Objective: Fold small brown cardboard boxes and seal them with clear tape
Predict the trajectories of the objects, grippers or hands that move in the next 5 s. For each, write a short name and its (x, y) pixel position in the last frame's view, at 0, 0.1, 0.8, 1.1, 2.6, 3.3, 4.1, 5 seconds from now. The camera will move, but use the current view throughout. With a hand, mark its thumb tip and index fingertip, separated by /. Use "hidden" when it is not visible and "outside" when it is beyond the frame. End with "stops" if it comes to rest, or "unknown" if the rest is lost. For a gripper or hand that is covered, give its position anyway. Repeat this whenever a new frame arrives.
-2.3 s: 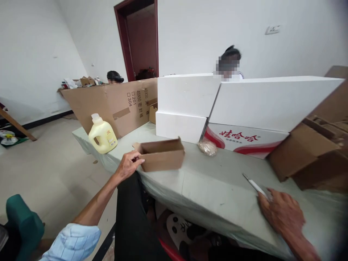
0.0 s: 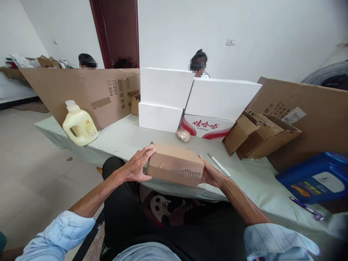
small brown cardboard box with serrated flap: (175, 165) (174, 163) (173, 158) (171, 159) (173, 160) (170, 160) (168, 159) (164, 159)
white utility knife: (219, 165) (219, 165) (218, 150) (192, 157) (184, 157) (183, 156) (207, 159) (213, 177)
left hand: (150, 175)/(157, 148) (150, 174)/(155, 145) (153, 172)/(153, 155) (153, 172)/(154, 158) (153, 178)/(159, 161) (148, 176)/(156, 161) (144, 174)/(155, 155) (153, 147)/(151, 153)
right hand: (196, 156)/(188, 166) (199, 158)/(197, 163) (217, 154)/(214, 157) (195, 158)/(191, 159) (188, 156)/(186, 158) (185, 154)/(189, 158) (207, 159)/(209, 162) (184, 166)/(183, 158)

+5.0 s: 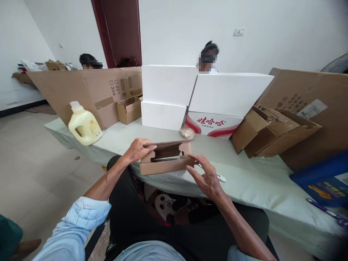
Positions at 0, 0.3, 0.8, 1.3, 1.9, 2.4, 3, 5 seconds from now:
small brown cardboard box with serrated flap: (166, 158) (167, 155) (163, 155) (167, 155) (170, 156) (171, 149) (166, 153) outside
left hand: (155, 146)/(153, 152) (155, 139)/(152, 141) (152, 149)/(158, 146) (141, 156)/(149, 148) (148, 166)/(146, 145) (154, 141)/(140, 127) (148, 138)/(145, 134) (140, 154)/(139, 153)
right hand: (187, 165)/(187, 157) (190, 153)/(189, 156) (182, 158)/(178, 155) (182, 161)/(186, 158) (190, 153)/(194, 151) (189, 156)/(189, 152) (199, 171)/(193, 171) outside

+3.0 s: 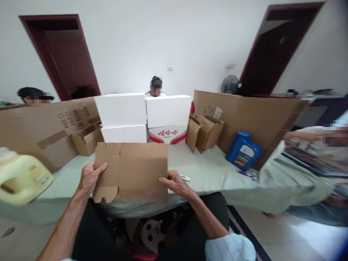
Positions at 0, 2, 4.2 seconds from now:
small brown cardboard box with serrated flap: (132, 173) (240, 119) (236, 110)
left hand: (110, 163)/(108, 159) (106, 183)/(106, 182) (127, 185)/(125, 185)
right hand: (160, 178)/(158, 181) (244, 135)/(243, 136) (229, 128)/(229, 131)

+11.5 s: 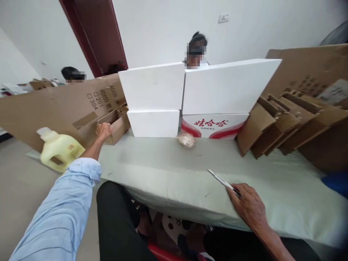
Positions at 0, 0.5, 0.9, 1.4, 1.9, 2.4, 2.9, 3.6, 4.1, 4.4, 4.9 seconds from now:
small brown cardboard box with clear tape: (122, 137) (132, 156) (166, 187) (178, 180) (179, 188) (174, 180) (170, 186) (172, 192) (172, 196) stops
white utility knife: (225, 183) (229, 185) (243, 246) (243, 246) (243, 246) (243, 246) (223, 191) hidden outside (177, 257) (176, 232)
right hand: (228, 187)/(228, 187) (228, 182)/(229, 179) (185, 203)/(194, 165) (194, 184)/(195, 165) (202, 171)/(191, 179) (202, 178)/(198, 187) (225, 182)/(227, 184) (205, 209)/(195, 197) (209, 211)/(201, 198) (208, 207)/(204, 197) (207, 193)/(201, 198)

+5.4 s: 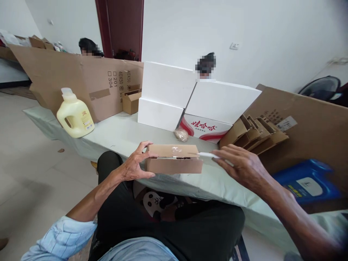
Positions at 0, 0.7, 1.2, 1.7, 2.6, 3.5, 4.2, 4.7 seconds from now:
left hand: (152, 174)/(157, 159) (149, 173)/(156, 156) (166, 155)/(171, 148) (171, 149)/(173, 153) (175, 150)/(175, 154) (175, 151)/(175, 155) (175, 157)/(177, 161) (178, 165)/(180, 172)

